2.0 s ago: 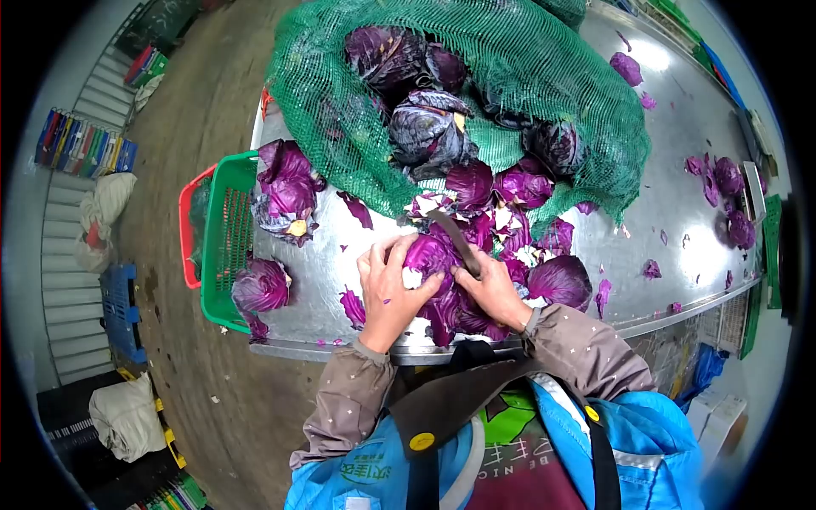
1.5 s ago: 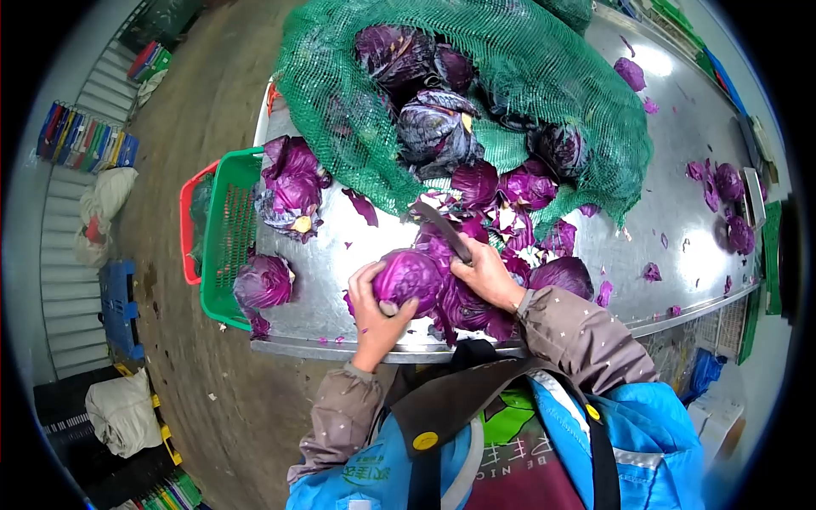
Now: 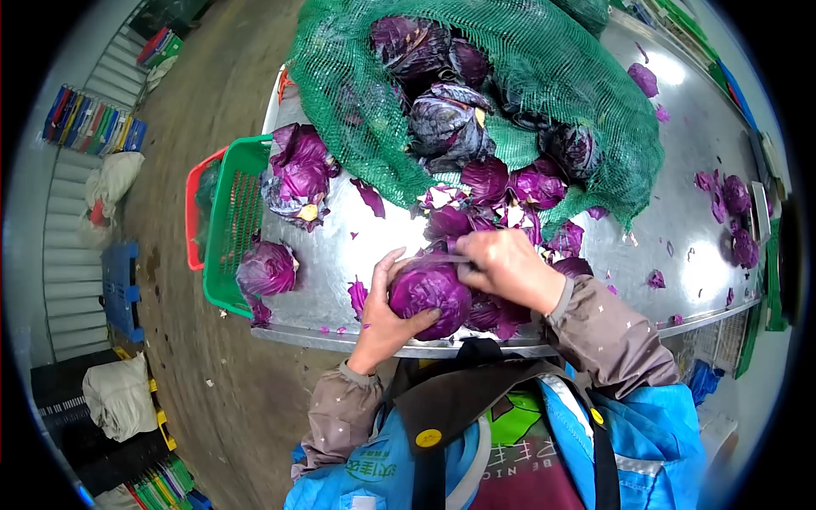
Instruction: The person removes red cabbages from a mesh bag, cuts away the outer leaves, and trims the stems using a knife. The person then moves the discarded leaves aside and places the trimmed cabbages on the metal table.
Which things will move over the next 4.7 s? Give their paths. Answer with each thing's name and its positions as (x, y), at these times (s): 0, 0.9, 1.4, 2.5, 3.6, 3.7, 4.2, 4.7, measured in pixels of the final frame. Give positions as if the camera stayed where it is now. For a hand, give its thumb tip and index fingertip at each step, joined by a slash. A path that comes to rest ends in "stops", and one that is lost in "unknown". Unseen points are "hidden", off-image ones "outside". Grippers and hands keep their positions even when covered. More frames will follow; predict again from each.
curved knife with wooden handle: (449, 259) (495, 235) (493, 245) (488, 214) (567, 239) (608, 263) (650, 260) (506, 121)
red cabbage: (430, 296) (429, 293) (437, 280) (418, 297) (520, 246) (578, 249) (748, 249) (748, 249)
pile of loose cabbage leaves: (491, 296) (491, 296) (491, 296) (491, 296) (491, 296) (491, 296) (363, 249) (298, 206)
left hand: (438, 315)/(404, 250) (395, 299)/(397, 253) (402, 291)/(399, 240) (435, 332)/(394, 266) (501, 251)/(520, 239) (569, 296)/(556, 241) (414, 269)/(417, 231) (432, 116)/(408, 113)
right hand: (462, 273)/(466, 254) (486, 269)/(485, 245) (467, 280)/(461, 249) (487, 247)/(496, 247) (570, 244)/(544, 230) (626, 250)/(595, 237) (645, 253)/(636, 242) (494, 135)/(502, 117)

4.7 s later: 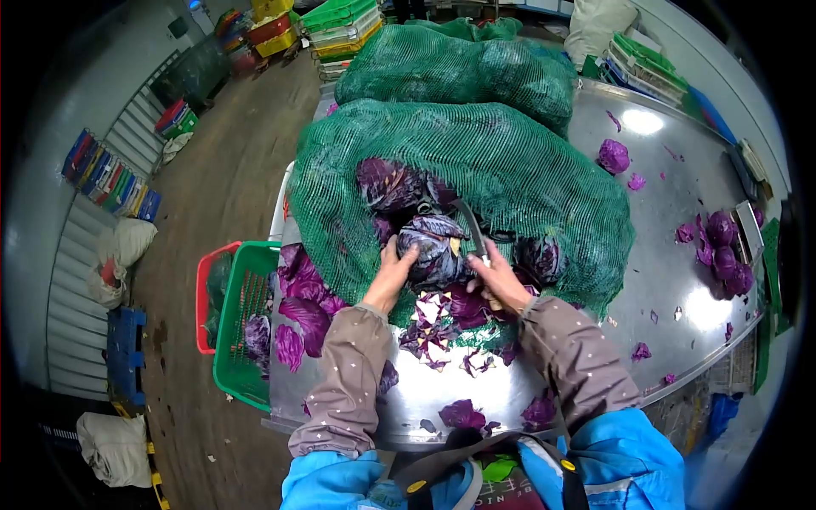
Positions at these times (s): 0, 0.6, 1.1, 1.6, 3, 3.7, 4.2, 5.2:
curved knife with wooden handle: (478, 242) (471, 330) (462, 385) (492, 339) (461, 332) (447, 357) (466, 324) (432, 341)
large red cabbage: (433, 251) (443, 365) (445, 380) (466, 372) (436, 379) (429, 376) (426, 380) (426, 370)
left hand: (414, 244)/(395, 237) (455, 395)/(421, 342) (455, 402)/(411, 357) (480, 396)/(452, 351) (438, 401)/(412, 354) (442, 378)/(415, 351) (425, 385)/(407, 351) (450, 381)/(410, 350)
right hand: (467, 259)/(476, 237) (464, 353)/(459, 343) (493, 395)/(486, 386) (502, 348)/(498, 331) (475, 348)/(468, 334) (463, 372)/(448, 348) (457, 344)/(465, 321) (443, 354)/(432, 334)

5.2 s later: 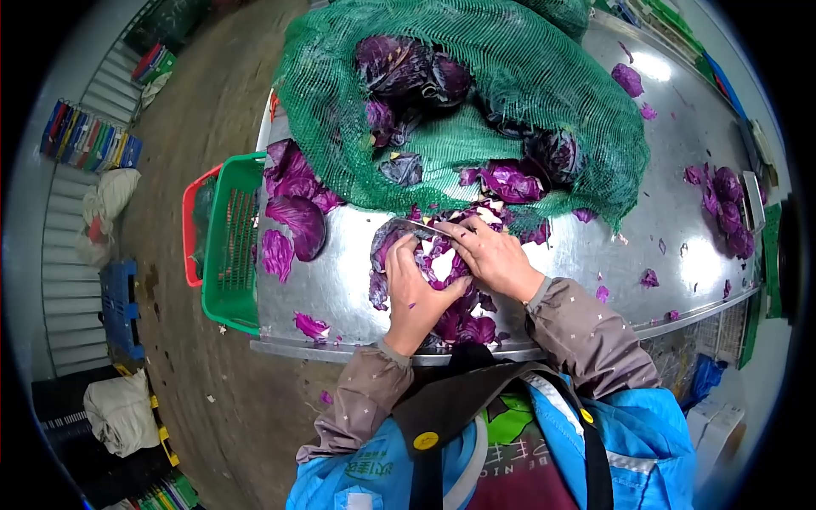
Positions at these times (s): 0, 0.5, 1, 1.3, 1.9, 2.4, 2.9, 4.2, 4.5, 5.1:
curved knife with wooden handle: (441, 232) (485, 228) (459, 242) (478, 207) (500, 249) (453, 223) (480, 222) (464, 234) (493, 277) (458, 235)
large red cabbage: (435, 265) (435, 276) (447, 270) (467, 276) (446, 267) (447, 263) (437, 276) (438, 287) (438, 282) (442, 288)
left hand: (461, 279)/(416, 241) (440, 294)/(408, 242) (464, 287)/(423, 242) (474, 299)/(438, 247) (464, 287)/(418, 243) (462, 285)/(423, 239) (429, 305)/(403, 252) (445, 330)/(418, 262) (449, 320)/(412, 256) (450, 328)/(421, 261)
right hand: (454, 247)/(441, 224) (482, 252)/(491, 228) (473, 256)/(456, 228) (481, 218)/(479, 199) (497, 266)/(506, 239) (460, 234)/(448, 214) (484, 242)/(488, 215) (474, 253)/(477, 242) (507, 288)/(508, 278) (455, 257)/(457, 231)

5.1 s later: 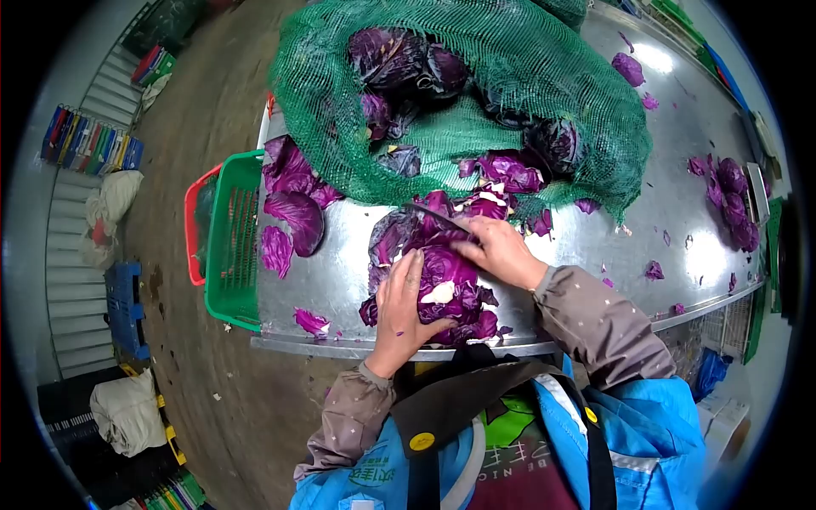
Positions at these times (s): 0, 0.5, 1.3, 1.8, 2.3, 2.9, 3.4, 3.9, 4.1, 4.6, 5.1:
curved knife with wooden handle: (456, 227) (433, 243) (397, 279) (402, 276) (565, 191) (527, 183) (506, 197) (500, 239) (585, 276) (676, 254) (605, 175)
large red cabbage: (440, 282) (403, 293) (393, 298) (404, 299) (430, 291) (409, 286) (404, 299) (440, 260) (571, 245) (760, 265) (760, 265)
pile of peeled cabbage leaves: hidden (420, 235) (420, 235) (420, 235) (420, 235) (420, 235) (420, 235) (420, 235) (420, 235) (354, 211) (331, 225)
left hand: (450, 322)/(418, 254) (406, 323)/(361, 269) (365, 268)/(364, 257) (380, 271)/(376, 263) (390, 281)/(404, 250) (347, 283)/(380, 266) (345, 299)/(381, 266) (383, 269)/(435, 237) (536, 313)/(534, 249) (326, 230)/(316, 207) (566, 156)/(549, 126)
right hand: (454, 249)/(455, 224) (418, 275)/(434, 261) (401, 307)/(379, 274) (406, 299)/(398, 270) (541, 174)/(543, 182) (510, 219)/(513, 190) (499, 227)/(501, 210) (503, 258)/(475, 225) (623, 241)/(580, 229) (670, 249)/(657, 241) (597, 179)/(593, 175)

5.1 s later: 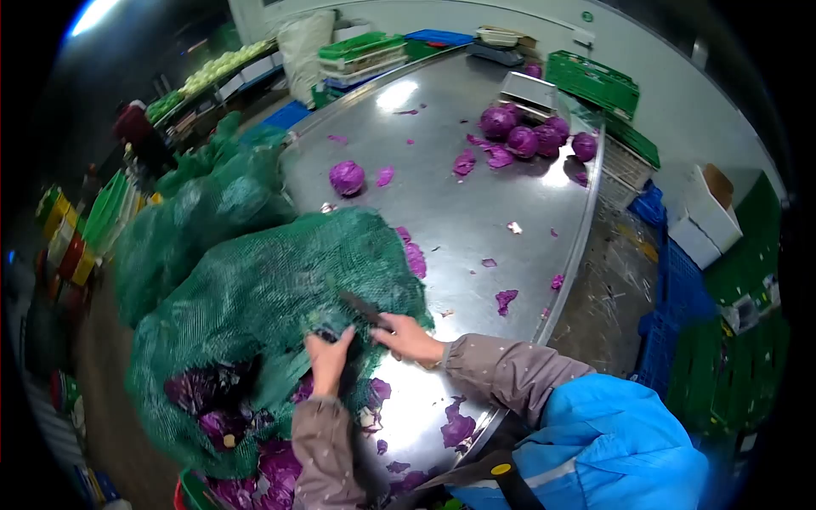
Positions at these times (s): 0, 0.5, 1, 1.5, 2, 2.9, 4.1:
curved knife with wooden handle: (377, 319) (379, 348) (358, 471) (344, 428) (336, 475) (343, 454) (343, 449)
small red cabbage: (329, 329) (316, 399) (328, 476) (345, 470) (341, 488) (334, 494) (331, 486)
left hand: (346, 332)/(319, 319) (315, 410)/(293, 383) (356, 477)/(301, 469) (368, 470)/(316, 465) (369, 492)/(315, 483) (358, 498)/(306, 494) (344, 496)/(309, 491)
right hand: (372, 334)/(372, 326) (377, 373)/(369, 355) (380, 469)/(365, 466) (364, 434)/(353, 430) (360, 476)/(329, 475) (356, 456)/(348, 448) (353, 459)/(344, 444)

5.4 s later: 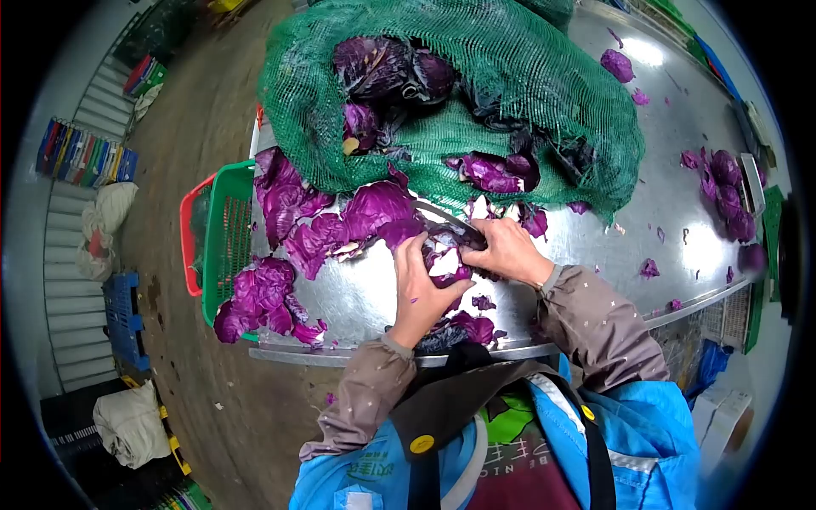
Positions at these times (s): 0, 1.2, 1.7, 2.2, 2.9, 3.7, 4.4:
curved knife with wooden handle: (464, 229) (451, 197) (466, 230) (469, 214) (454, 234) (459, 231) (482, 214)
small red cabbage: (446, 258) (438, 269) (445, 269) (429, 266) (422, 263) (406, 266) (428, 282)
left hand: (467, 283)/(423, 232) (459, 292)/(415, 245) (462, 295)/(418, 249) (448, 292)/(401, 253) (439, 286)/(391, 257) (401, 272)/(382, 249) (414, 294)/(396, 247)
right hand: (466, 252)/(476, 238) (457, 213)/(452, 192) (464, 257)/(473, 253) (466, 235)/(467, 214) (455, 260)/(457, 243) (448, 269)/(461, 222) (472, 243)/(468, 224)

